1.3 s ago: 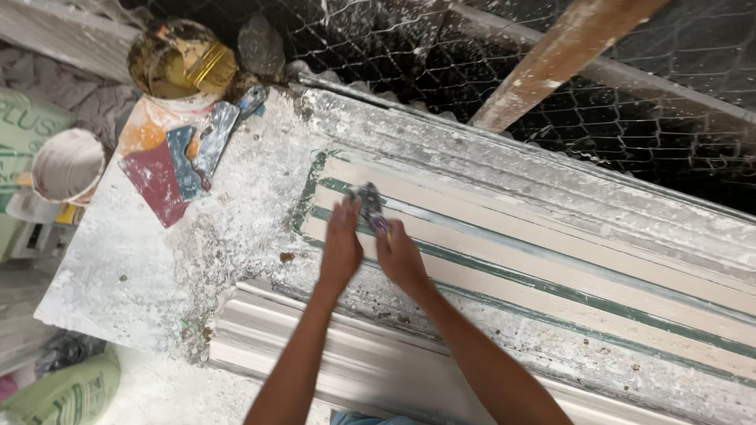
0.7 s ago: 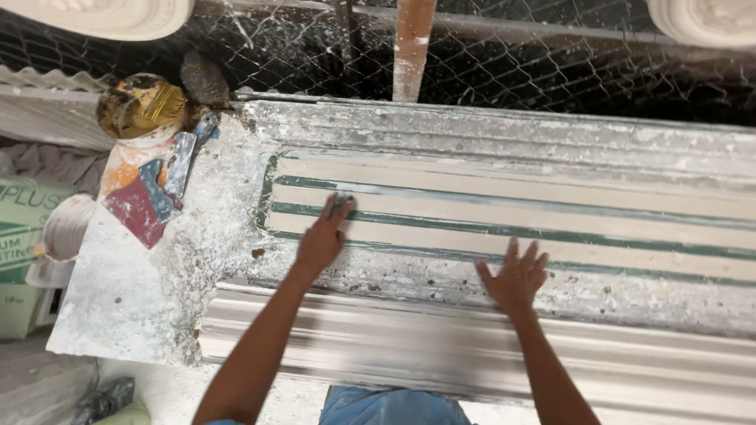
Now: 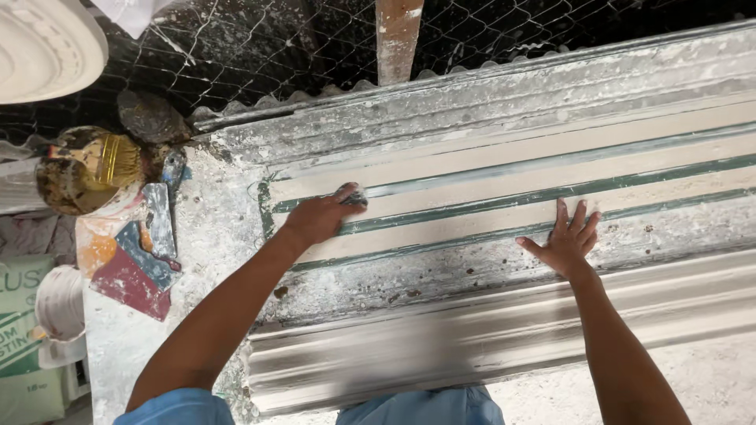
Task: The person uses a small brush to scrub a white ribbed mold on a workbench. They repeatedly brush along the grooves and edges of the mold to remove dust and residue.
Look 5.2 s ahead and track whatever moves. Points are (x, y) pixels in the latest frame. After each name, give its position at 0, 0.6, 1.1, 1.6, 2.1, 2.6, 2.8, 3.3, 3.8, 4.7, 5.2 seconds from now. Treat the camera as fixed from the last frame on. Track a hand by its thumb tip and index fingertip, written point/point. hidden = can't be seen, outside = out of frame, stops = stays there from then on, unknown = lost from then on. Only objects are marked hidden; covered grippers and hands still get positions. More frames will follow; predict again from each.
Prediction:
small gray scrubbing brush: (352, 198) (330, 201) (383, 194) (394, 194) (446, 187) (490, 181) (435, 199) (469, 194) (460, 189) (490, 183) (509, 187)
left hand: (332, 225)/(360, 212) (312, 220)/(343, 213) (366, 208)/(392, 209) (381, 209)/(403, 212) (436, 200)/(451, 204) (472, 194)/(492, 198) (417, 218)/(450, 210) (449, 213)/(484, 203) (444, 207)/(471, 203) (474, 196)/(503, 196) (489, 201)/(517, 204)
right hand: (519, 243)/(562, 202) (517, 244)/(562, 203) (517, 244)/(562, 203) (518, 247)/(562, 205) (518, 247)/(564, 205) (524, 249)/(564, 207) (528, 253)/(564, 212) (607, 236)/(627, 197) (613, 198)/(650, 164) (621, 202)/(663, 167) (621, 204)/(662, 167)

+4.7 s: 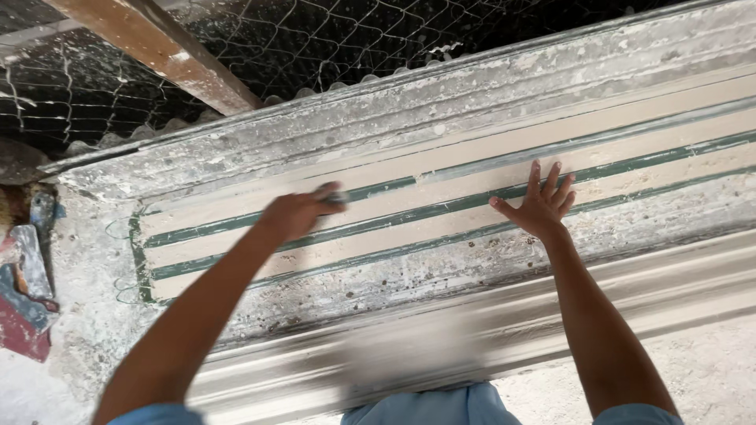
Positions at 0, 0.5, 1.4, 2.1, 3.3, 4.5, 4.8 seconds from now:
small gray scrubbing brush: (333, 199) (357, 201) (447, 178) (400, 188) (436, 187) (503, 163) (505, 167)
left hand: (316, 214)/(350, 211) (335, 217)/(368, 218) (439, 188)/(457, 190) (391, 205)/(411, 202) (429, 204)/(453, 193) (495, 178)/(514, 177) (491, 182)/(513, 179)
right hand: (492, 206)/(537, 165) (492, 207)/(536, 166) (488, 208)/(533, 166) (489, 208)/(535, 167) (626, 167)/(630, 143) (610, 176)/(634, 134) (612, 176)/(636, 134)

